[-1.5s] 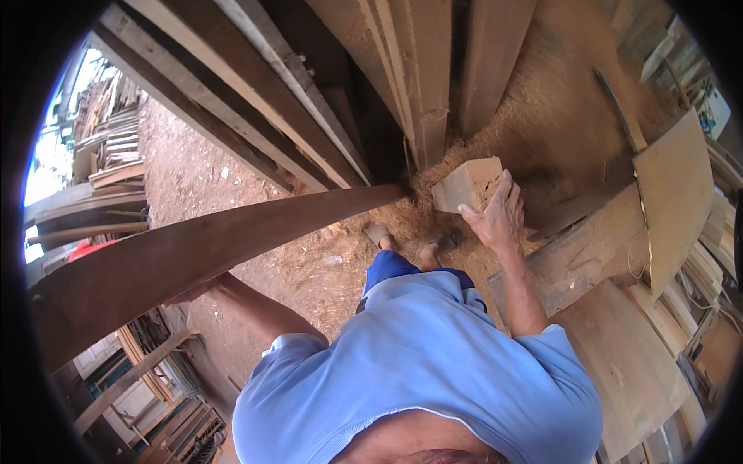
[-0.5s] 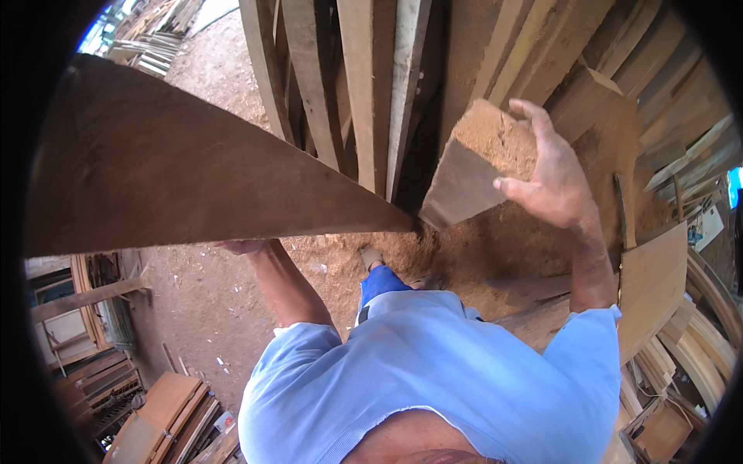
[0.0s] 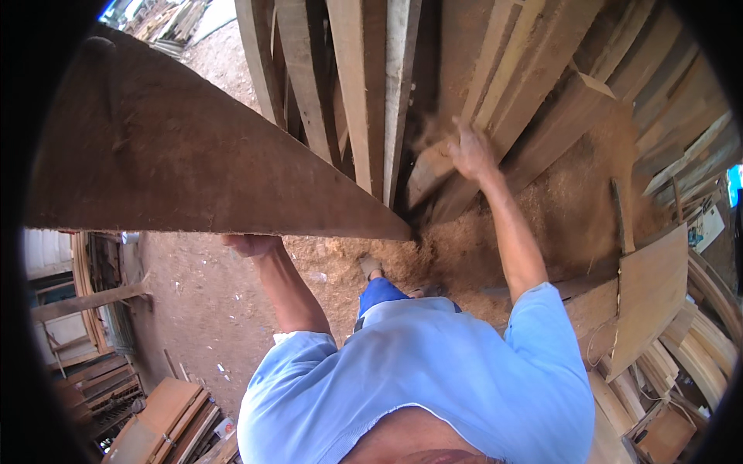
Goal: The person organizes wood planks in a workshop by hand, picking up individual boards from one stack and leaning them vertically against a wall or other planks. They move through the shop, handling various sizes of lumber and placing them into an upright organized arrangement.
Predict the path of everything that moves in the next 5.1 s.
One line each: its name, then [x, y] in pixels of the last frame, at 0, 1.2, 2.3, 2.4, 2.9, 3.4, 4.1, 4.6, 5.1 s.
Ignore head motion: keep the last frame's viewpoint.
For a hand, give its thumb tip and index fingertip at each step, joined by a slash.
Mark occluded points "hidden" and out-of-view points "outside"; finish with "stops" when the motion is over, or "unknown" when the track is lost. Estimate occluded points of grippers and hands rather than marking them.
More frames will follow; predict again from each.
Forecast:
wide brown plank: [186, 162] [235, 211] [290, 94] [313, 72] [375, 31] [332, 56] [311, 2] outside [434, 86]
short thick wood block: [432, 172] [476, 200] [463, 143] [463, 143] [463, 143] [463, 143] [463, 143] hidden hidden
left hand: [218, 248]/[220, 193] [197, 206]/[193, 159] [266, 178]/[277, 118] [289, 152]/[294, 96] [334, 119]/[340, 83] [306, 169]/[324, 127] [290, 220]/[323, 131] [416, 87]/[372, 33] [410, 178]/[404, 150]
right hand: [451, 145]/[458, 118] [417, 230]/[411, 243] [442, 203]/[437, 207] [446, 212]/[441, 215] [434, 154]/[460, 97] [417, 200]/[441, 127] [438, 264]/[458, 124] [433, 94]/[458, 68] [426, 136]/[446, 103]

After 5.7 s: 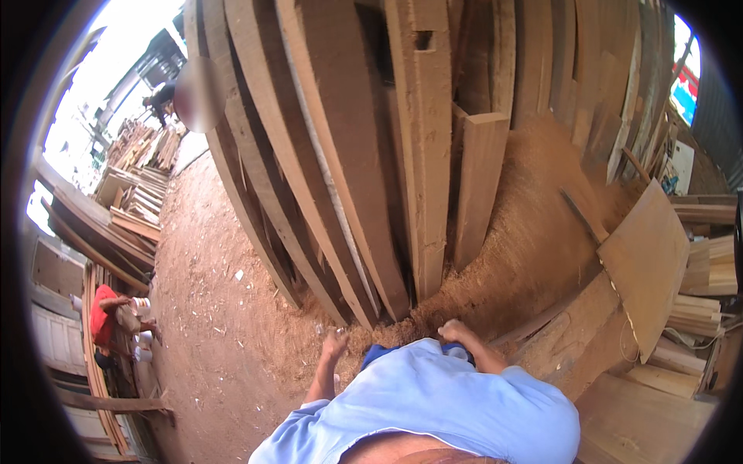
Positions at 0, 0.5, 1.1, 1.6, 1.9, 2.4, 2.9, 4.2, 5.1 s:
left hand: [345, 332]/[335, 326] [327, 124]/[291, 120] [328, 127]/[296, 124] [359, 127]/[323, 115] [362, 309]/[359, 295] [318, 417]/[335, 421] [319, 397]/[340, 407] unknown
right hand: [437, 329]/[443, 330] [510, 307]/[520, 303] [538, 337]/[554, 335] [546, 334]/[561, 331] [521, 349]/[540, 345] [514, 350]/[539, 348] [504, 359]/[527, 354] unknown

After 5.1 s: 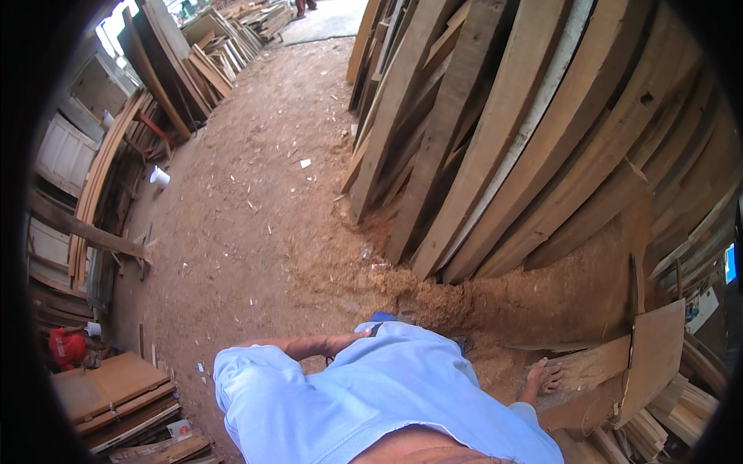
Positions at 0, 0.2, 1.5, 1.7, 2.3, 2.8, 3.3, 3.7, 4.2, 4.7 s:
long light tan plank: [497, 133] [497, 133] [497, 133] [549, 77] [575, 104] [556, 93] [548, 136] stops
dark grey knotted plank: [447, 116] [447, 116] [447, 116] [447, 116] [447, 116] [447, 116] [447, 116] [447, 116] [447, 116] [448, 35]
left hand: [369, 335]/[377, 352] [369, 335]/[376, 351] [520, 103]/[485, 66] [522, 94]/[483, 62] [539, 116]/[501, 73] [517, 162]/[507, 124] [431, 304]/[427, 296] [356, 328]/[351, 324] [421, 273]/[414, 263] [445, 124]/[431, 109]

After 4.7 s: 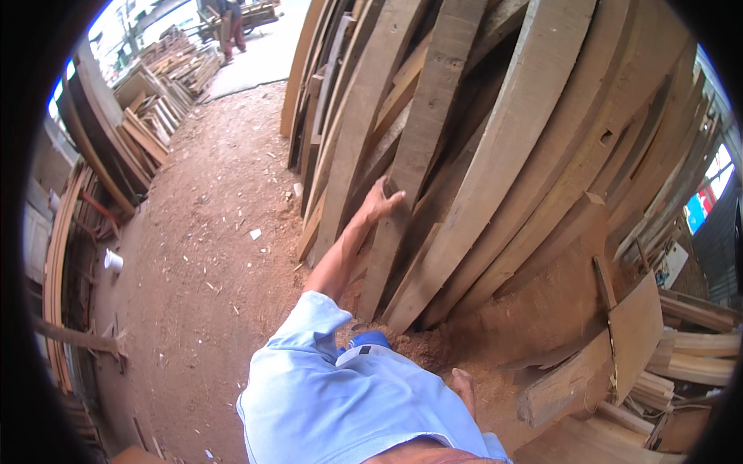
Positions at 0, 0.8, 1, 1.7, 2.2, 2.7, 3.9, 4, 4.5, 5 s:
dark grey knotted plank: [420, 139] [467, 167] [505, 180] [506, 170] [488, 131] [458, 169] stops
thick pale grey plank: [360, 116] [360, 116] [360, 116] [360, 116] [360, 116] [374, 59] [309, 125] [298, 128] [378, 162] [432, 167]
left hand: [401, 195]/[383, 177] [451, 197]/[438, 179] [471, 232]/[462, 209] [471, 222]/[465, 200] [439, 214]/[435, 184] [399, 103]/[366, 68] [300, 199]/[321, 150] [299, 209]/[313, 156] [347, 218]/[365, 187] [388, 208]/[407, 227]
right hand: [454, 371]/[454, 371] [448, 404]/[442, 409] [456, 386]/[452, 391] [442, 387]/[438, 390] [445, 367]/[441, 370] [440, 365]/[439, 370] [427, 273]/[432, 263] [412, 245]/[426, 221] [404, 217]/[427, 147] [531, 213]/[500, 131]

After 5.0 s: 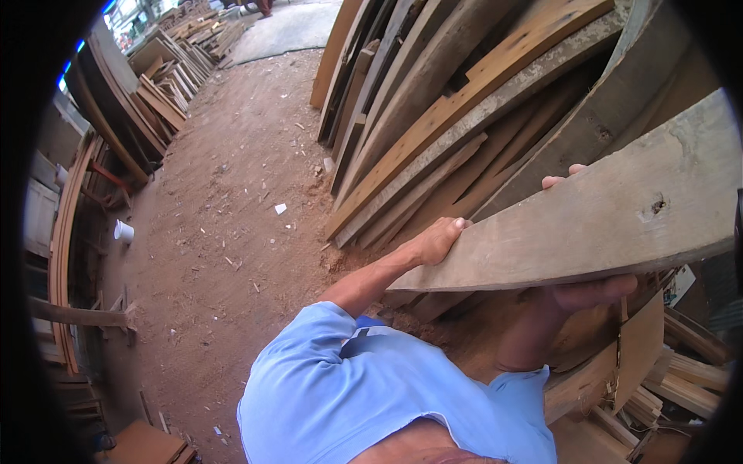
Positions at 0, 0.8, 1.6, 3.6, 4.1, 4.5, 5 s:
thick pale grey plank: [569, 230] [512, 147] [562, 166] [535, 192] stops
orange notched plank: [435, 122] [435, 122] [435, 122] [391, 46] [310, 26] [265, 36] [243, 53]
left hand: [459, 218]/[470, 236] [355, 326]/[350, 324] [367, 254]/[367, 245] [413, 58]/[396, 23] [322, 43]/[312, 20] [278, 52]/[272, 30] [244, 63]/[243, 41]
right hand: [629, 285]/[609, 188] [499, 140]/[525, 132] [537, 181]/[574, 185] [570, 161]/[588, 176] [534, 115]/[563, 124] [509, 103]/[526, 127] [510, 110]/[525, 134]

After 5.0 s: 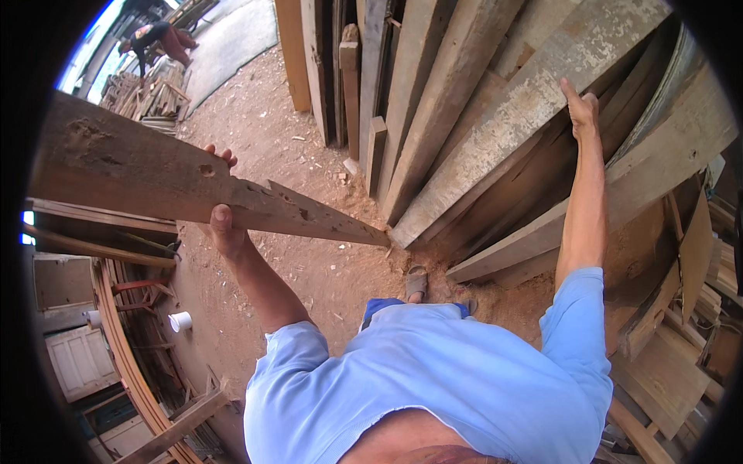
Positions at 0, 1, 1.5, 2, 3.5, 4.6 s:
orange notched plank: [209, 191] [442, 59] [543, 34] [525, 47] [475, 145] [475, 145]
left hand: [224, 208]/[191, 157] [425, 84]/[364, 36] [520, 75]/[478, 24] [479, 152]/[484, 120] [394, 293]/[390, 292] [360, 331]/[356, 328]
right hand: [559, 78]/[574, 97] [657, 144]/[690, 150] [649, 151]/[683, 156] [651, 149]/[681, 152] [509, 293]/[507, 292] [483, 352]/[479, 350]

